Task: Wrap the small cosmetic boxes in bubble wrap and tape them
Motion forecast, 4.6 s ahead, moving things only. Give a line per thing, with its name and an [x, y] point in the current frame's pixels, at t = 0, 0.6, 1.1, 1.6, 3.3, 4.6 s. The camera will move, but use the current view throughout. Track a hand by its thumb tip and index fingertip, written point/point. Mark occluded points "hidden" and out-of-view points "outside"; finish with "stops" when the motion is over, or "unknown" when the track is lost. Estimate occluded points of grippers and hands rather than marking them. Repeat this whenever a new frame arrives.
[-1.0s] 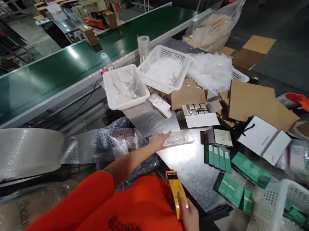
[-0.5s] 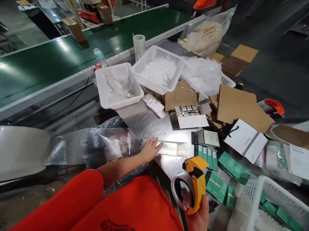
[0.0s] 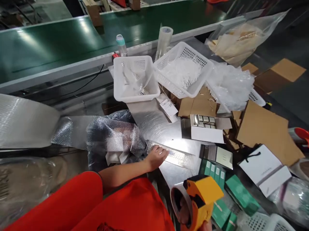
yellow tape dispenser: [184, 183] [172, 163] [169, 177] hidden [168, 189] [169, 173]
long bubble-wrapped pack: [173, 156] [166, 153] [173, 155] [173, 155] [173, 153] [169, 147]
left hand: [164, 156]/[169, 153] [162, 155]/[163, 155] [162, 155]/[167, 150] [170, 156]/[175, 150] [163, 156]/[173, 149] [160, 150]/[167, 133]

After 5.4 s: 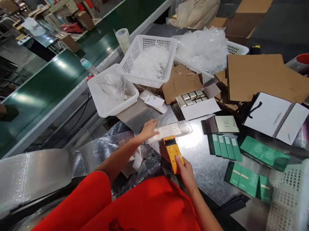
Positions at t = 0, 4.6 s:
long bubble-wrapped pack: [168, 132] [182, 164]
left hand: [159, 135]/[160, 122] [175, 173]/[180, 156]

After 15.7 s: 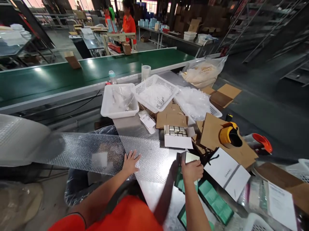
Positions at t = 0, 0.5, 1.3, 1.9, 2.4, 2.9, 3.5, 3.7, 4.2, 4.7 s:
bubble wrap strip: [113, 155] [112, 156] [106, 151] [105, 151] stops
shiny gold cosmetic box: [192, 160] [194, 162] [159, 172] [151, 164] [150, 163] [149, 167] [148, 168] [148, 168] [152, 168] [165, 172]
left hand: [137, 170]/[140, 155] [137, 170]/[140, 155] [134, 164]/[140, 154] stops
right hand: [185, 159]/[198, 160] [191, 163]/[202, 165] [154, 172]/[164, 172] [143, 164]/[152, 162] [143, 164]/[151, 162] [142, 168]/[151, 165] [141, 170]/[151, 167] [141, 170]/[150, 166] [144, 169]/[155, 168] [156, 173]/[170, 174]

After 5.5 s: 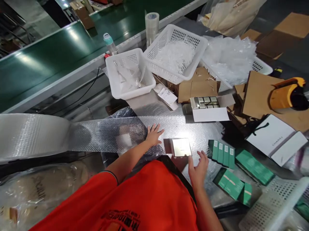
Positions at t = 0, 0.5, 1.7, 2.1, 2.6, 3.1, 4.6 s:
bubble wrap strip: [128, 135] [128, 136] [133, 137] [134, 136] [136, 138] [135, 135] [133, 131]
shiny gold cosmetic box: [181, 148] [179, 146] [230, 129] stops
black utility knife: [227, 210] [227, 210] hidden hidden hidden [208, 163] [162, 126]
left hand: [160, 143]/[164, 130] [160, 143]/[163, 130] [160, 144]/[163, 131] [158, 142]/[162, 131] [160, 142]/[163, 130] [159, 137]/[161, 125] [150, 133]/[152, 117]
right hand: [188, 156]/[195, 150] [173, 149]/[185, 142] [222, 128]/[235, 128] [226, 159]/[228, 155] [228, 206]/[230, 205] [201, 166]/[201, 168] [170, 131]/[171, 131]

